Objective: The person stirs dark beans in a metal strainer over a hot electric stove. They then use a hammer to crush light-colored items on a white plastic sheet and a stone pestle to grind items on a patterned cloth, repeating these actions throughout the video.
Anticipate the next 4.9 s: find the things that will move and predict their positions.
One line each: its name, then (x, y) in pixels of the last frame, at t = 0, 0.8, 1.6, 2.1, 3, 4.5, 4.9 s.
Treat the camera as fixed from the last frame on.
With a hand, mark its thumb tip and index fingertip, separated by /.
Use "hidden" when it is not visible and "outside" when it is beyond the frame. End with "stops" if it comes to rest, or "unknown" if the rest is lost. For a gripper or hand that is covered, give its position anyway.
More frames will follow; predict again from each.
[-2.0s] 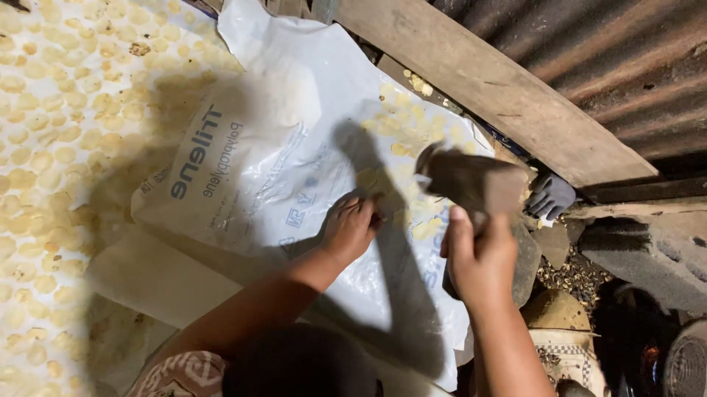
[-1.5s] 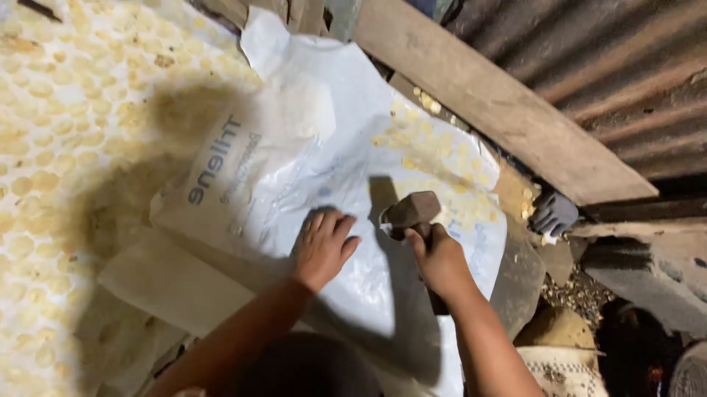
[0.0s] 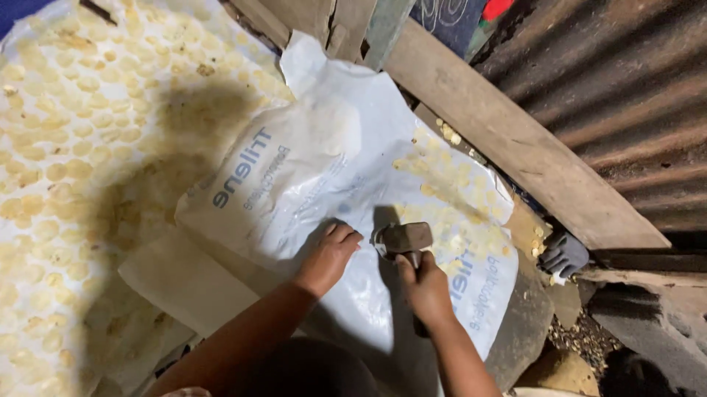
metal hammer with brown handle: (409, 249) (399, 229) (393, 245) (405, 270) (470, 339) stops
left hand: (358, 246)/(360, 238) (347, 249)/(347, 237) (349, 233)/(354, 216) (356, 249)/(351, 217) (338, 249)/(346, 214) unknown
right hand: (402, 260)/(414, 265) (389, 240)/(407, 245) (384, 259)/(402, 264) (395, 282)/(409, 288) outside outside outside

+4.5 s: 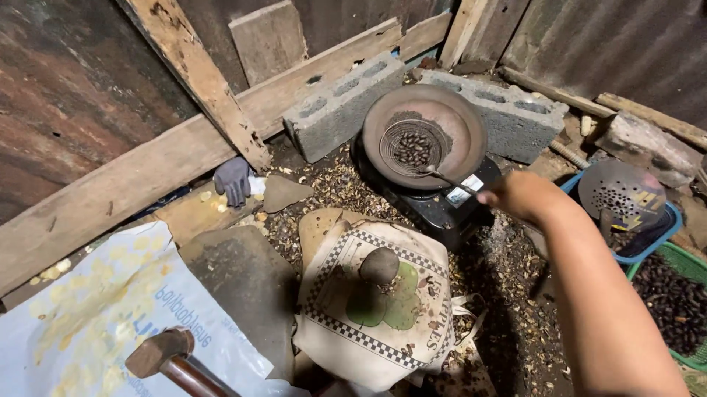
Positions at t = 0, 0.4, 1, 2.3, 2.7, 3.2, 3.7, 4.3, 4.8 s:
round grey stone pestle: (379, 266) (379, 266) (379, 266) (375, 292) (393, 304) (396, 321) (425, 286) (366, 316) (375, 313)
right hand: (482, 197)/(487, 193) (398, 151)/(424, 132) (417, 130)/(412, 139) (385, 314)/(367, 283) (391, 328)/(391, 286) (396, 344)/(393, 312) (410, 309)/(425, 279) (368, 332)/(362, 303) (370, 331)/(366, 301)

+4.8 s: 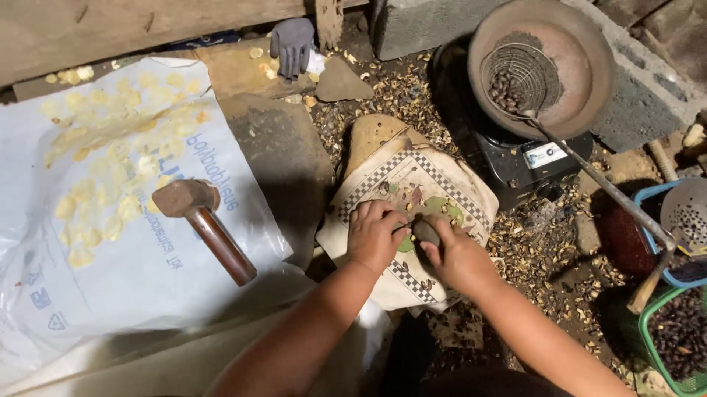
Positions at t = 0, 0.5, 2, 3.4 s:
round grey stone pestle: (426, 232) (422, 218) (407, 212) (422, 215)
left hand: (405, 230)/(401, 220) (388, 225)/(391, 215) (374, 224)/(380, 214) (386, 212)/(390, 187)
right hand: (425, 244)/(428, 216) (421, 233)/(425, 208) (407, 226)/(411, 200) (421, 226)/(424, 198)

